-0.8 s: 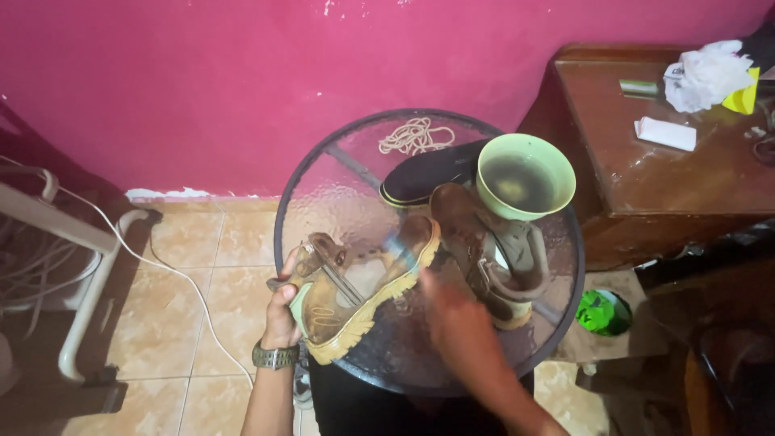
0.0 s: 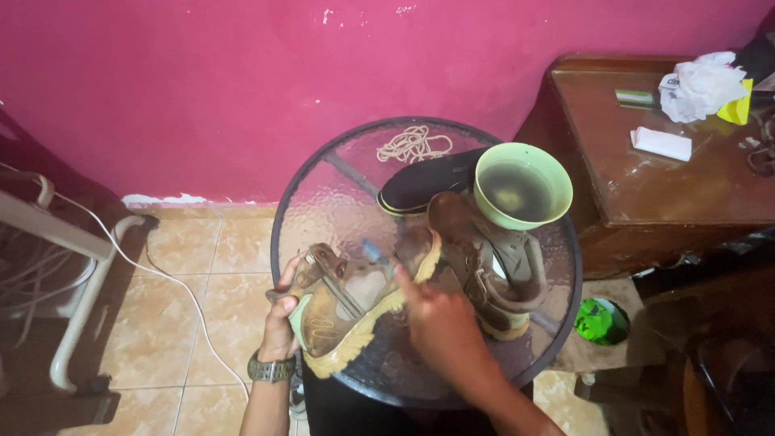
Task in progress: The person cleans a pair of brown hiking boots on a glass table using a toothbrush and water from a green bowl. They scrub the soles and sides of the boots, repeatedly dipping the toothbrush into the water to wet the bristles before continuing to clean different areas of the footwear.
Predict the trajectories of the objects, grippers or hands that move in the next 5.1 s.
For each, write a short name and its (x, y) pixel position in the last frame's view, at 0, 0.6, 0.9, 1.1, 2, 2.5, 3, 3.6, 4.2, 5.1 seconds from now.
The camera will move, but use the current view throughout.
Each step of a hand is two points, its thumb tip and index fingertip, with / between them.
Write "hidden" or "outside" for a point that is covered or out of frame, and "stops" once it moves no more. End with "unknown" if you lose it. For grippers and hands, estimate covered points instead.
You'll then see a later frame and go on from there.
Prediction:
brown hiking boot with tan sole: (357, 305) (359, 305) (358, 303) (358, 305) (357, 297) (356, 296) (354, 295) (352, 293) stops
blue toothbrush: (384, 263) (394, 283) (412, 271) (389, 299) (391, 304) (390, 308) (396, 306) (414, 293) (422, 285) (426, 279)
right hand: (429, 306)/(399, 264) (433, 332)/(410, 288) (444, 325)/(428, 282) (432, 342)/(409, 311) (429, 337)/(409, 314) (435, 342)/(409, 318) (436, 339)/(413, 315) (449, 334)/(427, 305) (446, 324)/(435, 297) (445, 326)/(440, 292)

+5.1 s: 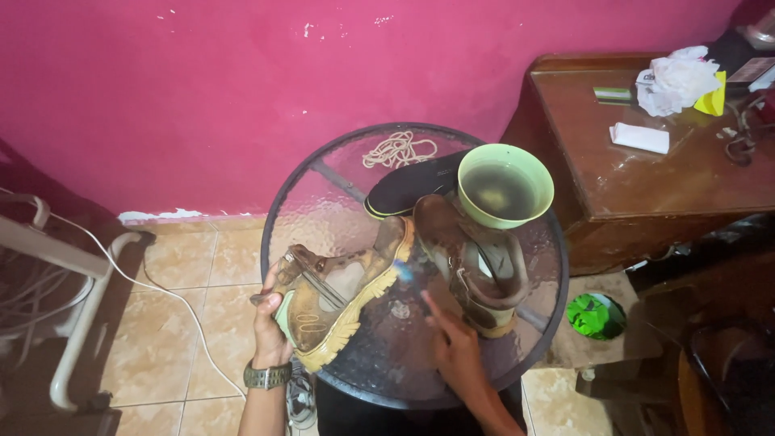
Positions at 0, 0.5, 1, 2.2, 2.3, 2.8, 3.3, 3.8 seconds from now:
blue toothbrush: (413, 281) (417, 280) (409, 286) (399, 297) (416, 283) (425, 273) (418, 262) (414, 266)
right hand: (434, 327)/(427, 294) (433, 321)/(430, 293) (430, 330)/(424, 299) (426, 337)/(416, 305) (429, 324)/(427, 295) (434, 314)/(434, 286) (433, 310)/(430, 277) (429, 315)/(424, 280)

